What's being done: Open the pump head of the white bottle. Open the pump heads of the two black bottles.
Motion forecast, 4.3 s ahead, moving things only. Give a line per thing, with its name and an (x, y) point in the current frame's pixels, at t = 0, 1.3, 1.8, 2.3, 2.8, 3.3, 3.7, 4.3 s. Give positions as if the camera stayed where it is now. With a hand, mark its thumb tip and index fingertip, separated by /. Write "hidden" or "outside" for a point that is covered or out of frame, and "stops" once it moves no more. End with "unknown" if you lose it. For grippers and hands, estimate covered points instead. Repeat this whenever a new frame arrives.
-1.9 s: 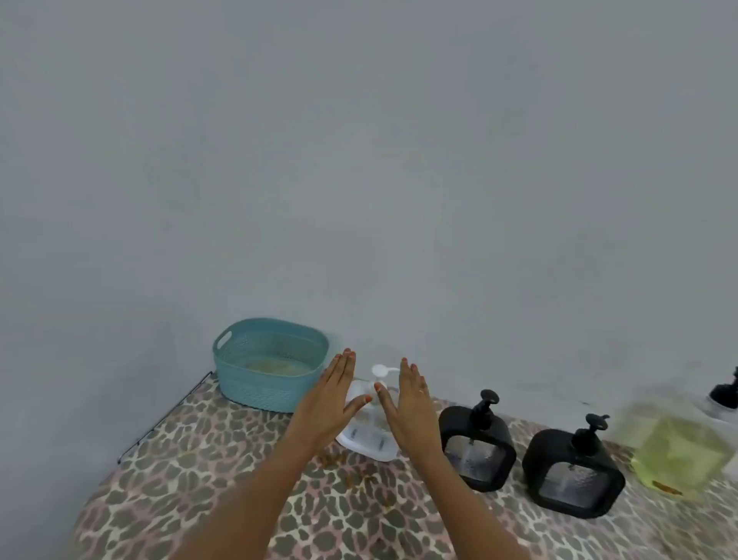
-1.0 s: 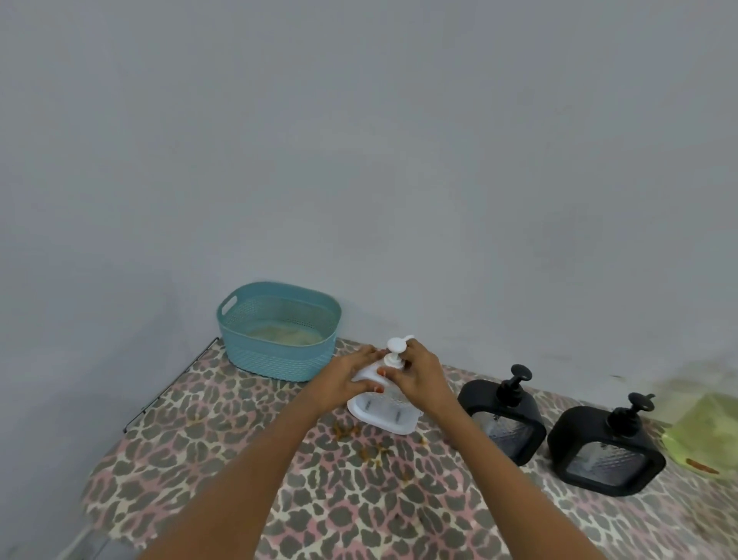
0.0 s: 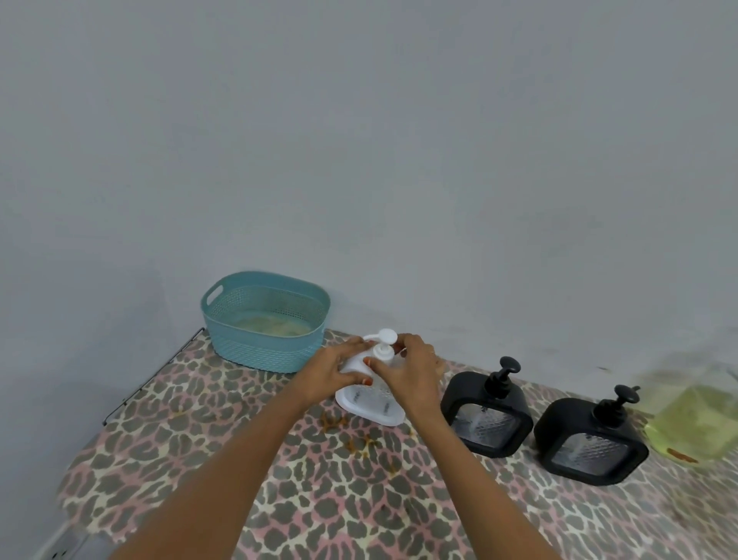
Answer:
white pump head with tube: (384, 349) (384, 348) (391, 323) (404, 322) (352, 457) (346, 455) (365, 436) (365, 436)
left hand: (370, 380)/(372, 341) (370, 378)/(372, 341) (371, 379)/(370, 338) (370, 376)/(371, 338) (369, 377)/(371, 337) (371, 380)/(369, 337) (428, 375)/(428, 333) (475, 407)/(479, 370)
right hand: (369, 356)/(389, 338) (368, 356)/(392, 338) (382, 327)/(399, 307) (394, 318)/(411, 304) (340, 440)/(358, 451) (341, 434)/(363, 457) (450, 408)/(455, 425) (480, 379)/(497, 375)

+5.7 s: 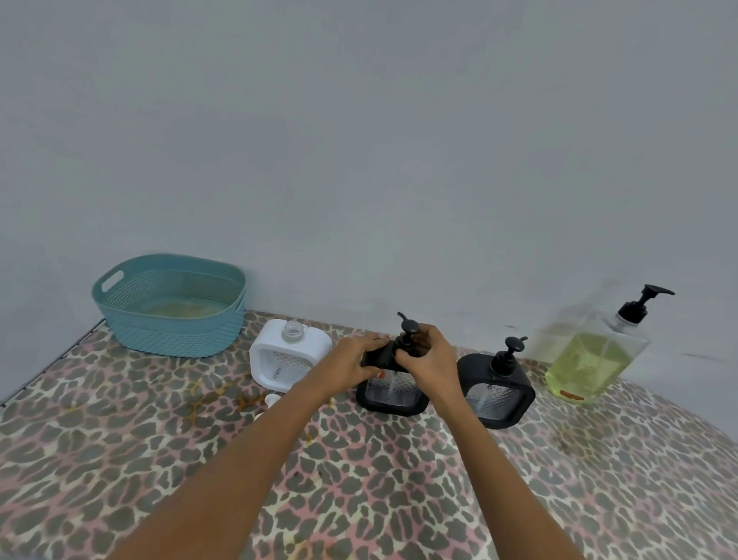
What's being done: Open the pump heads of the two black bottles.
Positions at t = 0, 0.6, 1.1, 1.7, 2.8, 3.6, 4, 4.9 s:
small black pump head with tube: (406, 338) (404, 341) (406, 341) (430, 304) (382, 452) (385, 516) stops
left hand: (382, 372)/(388, 336) (383, 372)/(390, 336) (382, 368)/(389, 332) (383, 373)/(387, 334) (382, 374)/(385, 336) (472, 363)/(472, 331) (488, 386)/(488, 367) (486, 388)/(485, 354)
right hand: (397, 348)/(407, 327) (387, 345)/(412, 328) (386, 343)/(412, 332) (418, 301)/(437, 290) (381, 440)/(384, 444) (504, 373)/(517, 370) (490, 362)/(505, 356) (487, 367)/(502, 351)

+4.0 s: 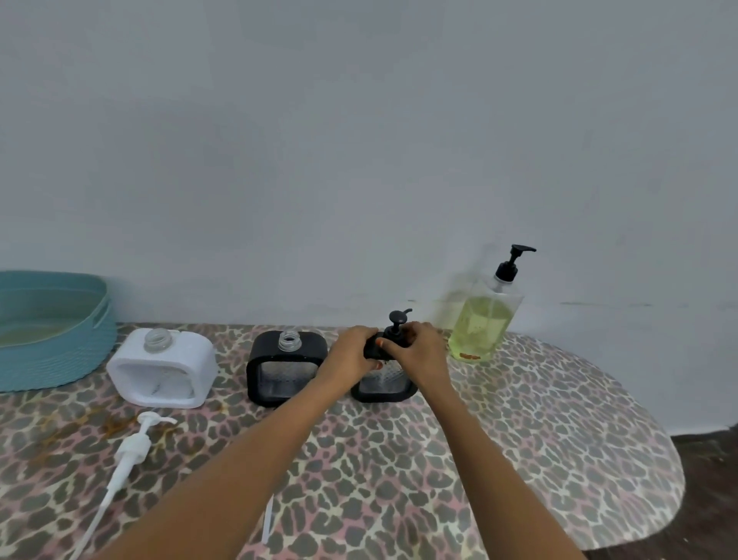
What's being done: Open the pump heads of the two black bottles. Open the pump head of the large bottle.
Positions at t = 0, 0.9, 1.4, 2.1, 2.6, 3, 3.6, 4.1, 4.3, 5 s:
small black pump head with tube: (394, 331) (394, 330) (395, 332) (394, 331) (393, 330) (400, 318) (435, 274) (407, 418) (399, 439) (402, 447)
left hand: (379, 362)/(380, 343) (378, 364)/(378, 331) (378, 363)/(377, 326) (377, 364)/(377, 326) (378, 363)/(377, 326) (378, 364)/(376, 325) (379, 366)/(375, 327) (378, 365)/(374, 326) (378, 365)/(375, 326) (416, 320)/(406, 298)
right hand: (379, 338)/(395, 329) (377, 343)/(394, 325) (377, 339)/(397, 321) (386, 341)/(397, 314) (382, 336)/(401, 315) (389, 323)/(404, 307) (426, 273)/(442, 260) (397, 410)/(406, 402) (391, 429)/(400, 424) (469, 359)/(481, 351)

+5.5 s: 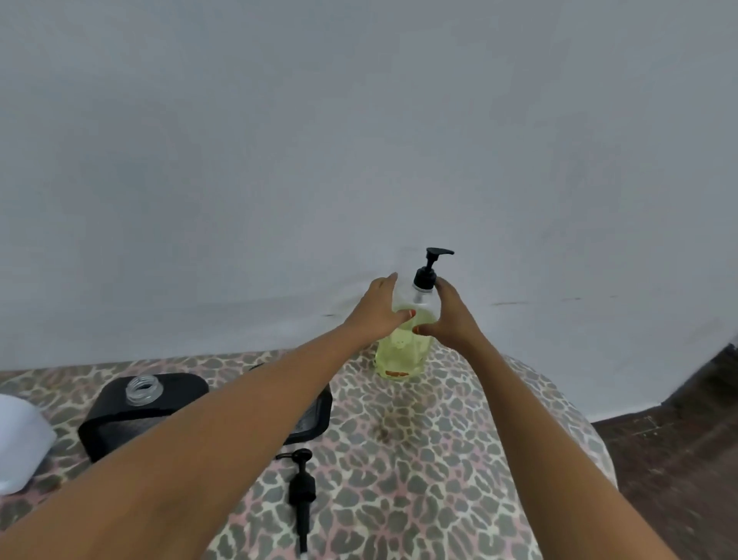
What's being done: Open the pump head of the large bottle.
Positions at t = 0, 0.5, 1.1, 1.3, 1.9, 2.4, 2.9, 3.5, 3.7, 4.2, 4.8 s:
large clear bottle of yellow liquid: (407, 336) (410, 339) (391, 426) (305, 543) outside outside outside outside outside outside outside
large black pump head with long tube: (426, 276) (430, 285) (424, 316) (370, 348) (200, 455) (189, 475) (194, 461) (177, 472) (170, 466) (161, 474) (175, 466)
left hand: (415, 308)/(394, 269) (422, 323)/(401, 290) (411, 381)/(389, 316) (355, 432)/(335, 349) (185, 554)/(180, 440) outside/(193, 432) (207, 547)/(204, 431) outside/(201, 422) (205, 551)/(200, 425) (206, 556)/(202, 432) (206, 553)/(204, 432)
right hand: (412, 330)/(428, 279) (408, 337)/(435, 290) (390, 400)/(431, 316) (332, 457)/(384, 345) outside/(251, 426) (202, 534)/(220, 426) (160, 469)/(192, 449) (165, 494)/(171, 454) (149, 489)/(164, 429) (150, 484)/(167, 438) (146, 478)/(189, 428)

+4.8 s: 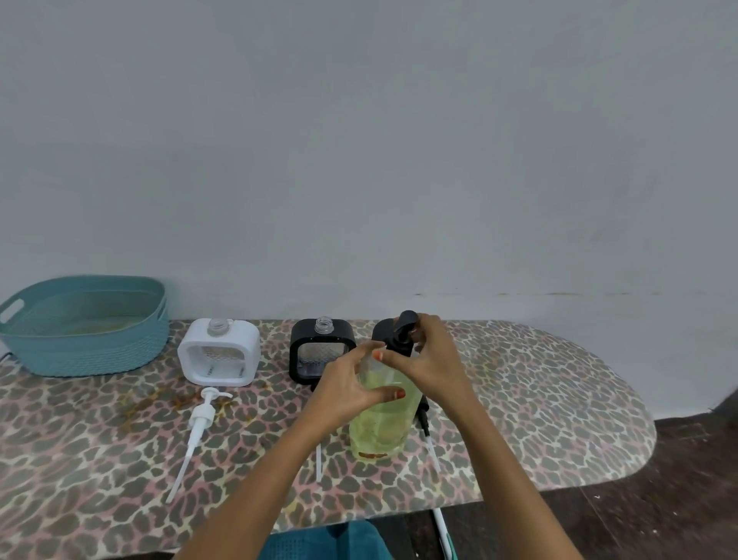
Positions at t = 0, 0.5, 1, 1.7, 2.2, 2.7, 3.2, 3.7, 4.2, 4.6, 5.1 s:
large black pump head with long tube: (401, 338) (401, 341) (403, 338) (401, 339) (428, 310) (503, 282) (557, 268) (643, 303) (610, 430) (569, 434) (562, 433)
left hand: (407, 393)/(387, 339) (407, 392)/(392, 341) (409, 395)/(381, 338) (408, 395)/(389, 342) (412, 399)/(393, 344) (417, 400)/(393, 344) (419, 402)/(393, 345) (412, 399)/(389, 344) (397, 399)/(386, 342) stops
right hand: (376, 350)/(395, 327) (376, 345)/(396, 323) (380, 343)/(400, 322) (395, 351)/(399, 318) (413, 311)/(427, 296) (494, 278)/(507, 263) (557, 261)/(572, 248) (667, 293)/(653, 284) (605, 419)/(607, 428) (569, 421)/(568, 442) (573, 426)/(567, 440)

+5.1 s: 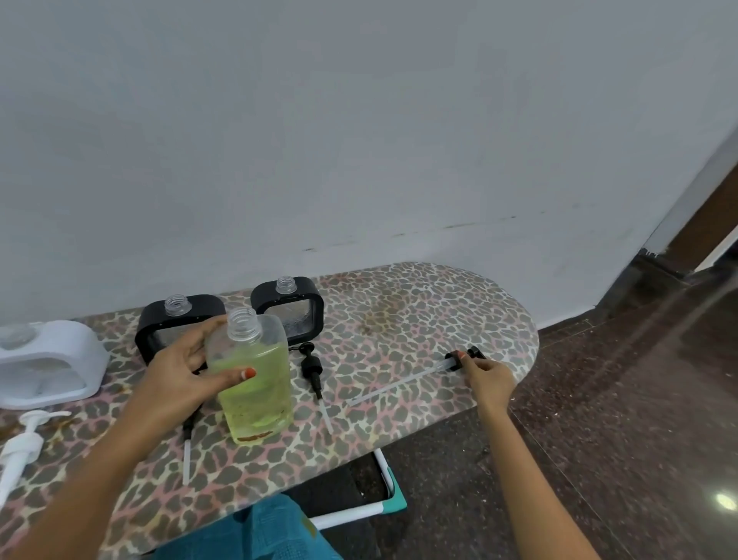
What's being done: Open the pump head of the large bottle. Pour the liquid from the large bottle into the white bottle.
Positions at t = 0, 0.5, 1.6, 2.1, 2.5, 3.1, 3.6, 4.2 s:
white square dispenser bottle: (48, 365) (48, 365) (48, 365) (48, 364) outside outside outside outside
large clear bottle of yellow liquid: (251, 379) (250, 381) (253, 375) (207, 378) (266, 377) (189, 375) (146, 348) (132, 337)
left hand: (252, 379)/(239, 318) (258, 373)/(240, 314) outside (34, 374)/(16, 333) outside outside outside outside
right hand: (463, 353)/(460, 368) (295, 368)/(311, 328) (228, 420)/(262, 337) (198, 402)/(211, 345) (228, 428)/(263, 360) (140, 425)/(206, 348) (117, 389)/(164, 311) (109, 360)/(133, 303)

